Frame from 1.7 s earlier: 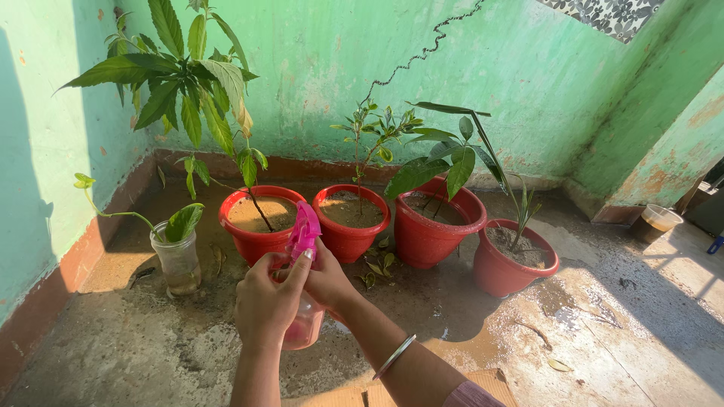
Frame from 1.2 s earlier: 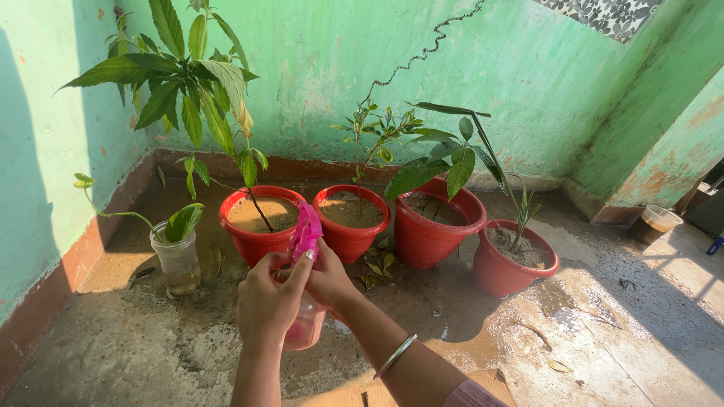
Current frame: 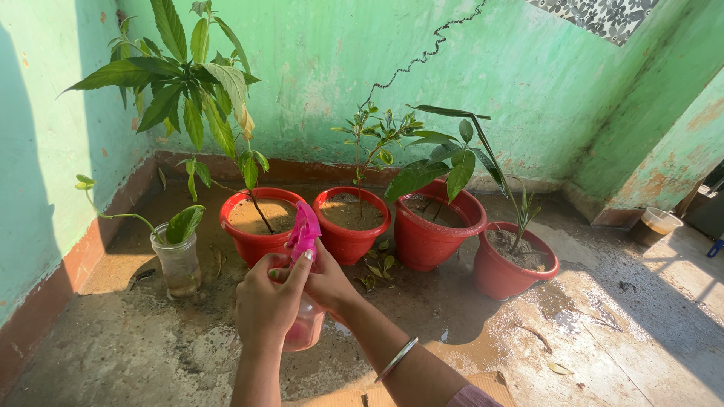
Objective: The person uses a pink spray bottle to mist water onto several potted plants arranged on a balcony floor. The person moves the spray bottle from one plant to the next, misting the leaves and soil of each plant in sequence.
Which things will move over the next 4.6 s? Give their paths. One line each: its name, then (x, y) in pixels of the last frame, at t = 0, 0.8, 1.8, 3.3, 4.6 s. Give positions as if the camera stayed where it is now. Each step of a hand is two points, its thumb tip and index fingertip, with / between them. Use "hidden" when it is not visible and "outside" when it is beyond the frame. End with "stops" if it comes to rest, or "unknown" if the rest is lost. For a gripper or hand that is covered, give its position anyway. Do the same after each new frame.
pink spray bottle: (302, 284) (302, 283) (302, 284) (297, 283) (276, 277)
left hand: (309, 256)/(289, 263) (310, 254)/(291, 264) (309, 256)/(290, 265) (303, 253)/(287, 267) (278, 249)/(261, 260)
right hand: (282, 273)/(288, 246) (281, 278)/(290, 242) (283, 276)/(290, 241) (276, 275)/(283, 242) (252, 272)/(257, 240)

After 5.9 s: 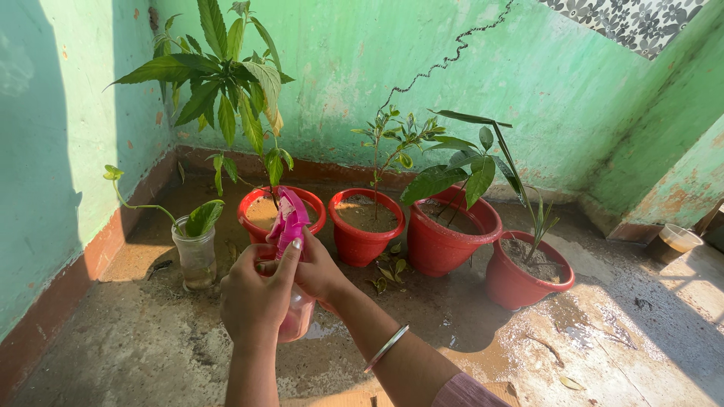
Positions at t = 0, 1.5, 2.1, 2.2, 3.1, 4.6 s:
pink spray bottle: (292, 272) (268, 269) (252, 271) stops
left hand: (297, 246)/(275, 254) (266, 241)/(248, 255) (248, 242)/(231, 259) (244, 243)/(228, 258) (244, 245)/(230, 262) (248, 248)/(235, 264)
right hand: (269, 264)/(273, 233) (244, 259)/(240, 234) (226, 264)/(221, 234) (223, 266)/(219, 237) (223, 269)/(221, 242) (226, 272)/(226, 243)

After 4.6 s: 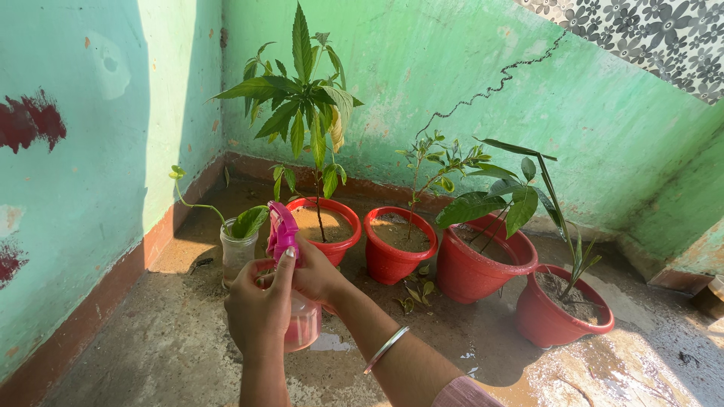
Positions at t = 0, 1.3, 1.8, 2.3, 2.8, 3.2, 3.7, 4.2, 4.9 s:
pink spray bottle: (292, 283) (310, 287) (330, 294) (345, 300) (357, 302) (364, 305) (369, 310) (371, 311) (382, 313)
left hand: (292, 255)/(275, 269) (312, 259)/(299, 274) (334, 266)/(321, 280) (351, 272)/(339, 286) (359, 276)/(349, 286) (366, 279)/(356, 290) (374, 284)/(363, 294) (376, 285)/(364, 294) (388, 288)/(378, 294)
right hand: (268, 276)/(270, 248) (289, 283)/(293, 246) (309, 286)/(321, 254) (326, 287)/(338, 259) (339, 290)/(352, 265) (345, 295)/(360, 269) (352, 298)/(366, 274) (353, 299)/(368, 275) (367, 297)/(383, 273)

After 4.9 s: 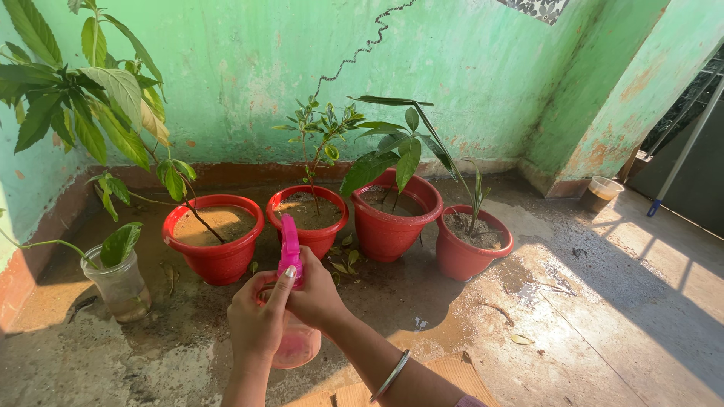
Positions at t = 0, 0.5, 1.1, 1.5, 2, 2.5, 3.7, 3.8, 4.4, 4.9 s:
left hand: (289, 272)/(285, 280) (295, 271)/(289, 279) (299, 273)/(292, 279) (301, 272)/(297, 274) (300, 272)/(295, 277) (300, 273)/(293, 278) (304, 271)/(296, 280) (304, 272)/(296, 281) (305, 273)/(296, 283) (306, 274)/(300, 285)
right hand: (270, 288)/(285, 257) (277, 288)/(293, 258) (277, 287)/(294, 254) (277, 288)/(299, 260) (278, 285)/(296, 258) (277, 289)/(293, 256) (277, 292)/(297, 260) stops

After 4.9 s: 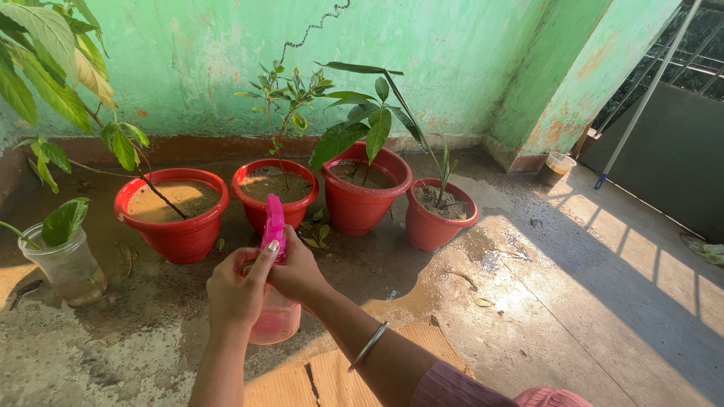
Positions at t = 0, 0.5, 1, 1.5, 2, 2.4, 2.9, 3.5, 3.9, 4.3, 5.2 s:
pink spray bottle: (273, 276) (271, 276) (273, 276) (282, 241) (278, 232) (278, 234) (280, 237) (281, 242) (281, 245) (282, 248) (285, 251)
left hand: (273, 247)/(268, 260) (272, 247)/(265, 260) (274, 246)/(267, 259) (238, 219)/(261, 231) (240, 222)/(272, 227) (246, 226)/(271, 229) (253, 230)/(273, 232) (253, 235)/(273, 237) (253, 236)/(273, 240) (253, 240)/(273, 244) (255, 242)/(275, 245)
right hand: (249, 265)/(267, 237) (246, 268)/(266, 239) (248, 268)/(268, 238) (257, 233)/(277, 202) (250, 224)/(277, 188) (247, 225)/(274, 189) (255, 230)/(278, 200) (257, 234)/(277, 206) (258, 236)/(278, 207) (259, 239)/(279, 210) (262, 242)/(280, 213)

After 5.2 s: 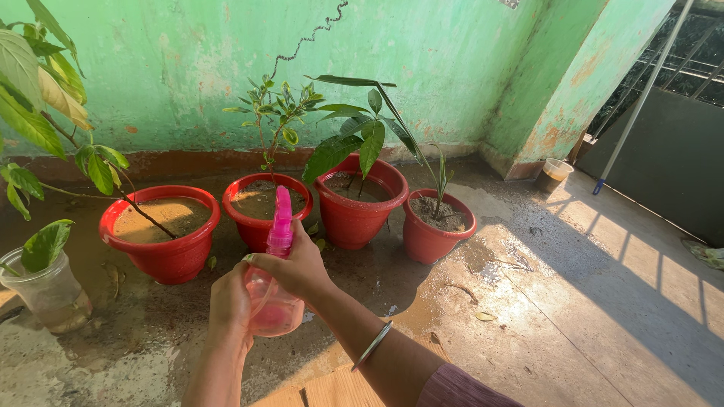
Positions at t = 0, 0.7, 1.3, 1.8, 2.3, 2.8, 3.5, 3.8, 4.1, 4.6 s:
right hand: (252, 261)/(272, 229) (253, 261)/(274, 229) (255, 262)/(276, 227) (255, 259)/(277, 225) (256, 248)/(275, 228) (255, 255)/(273, 214) (257, 261)/(285, 213) (256, 262)/(277, 224) (257, 261)/(276, 221) (261, 261)/(282, 222)

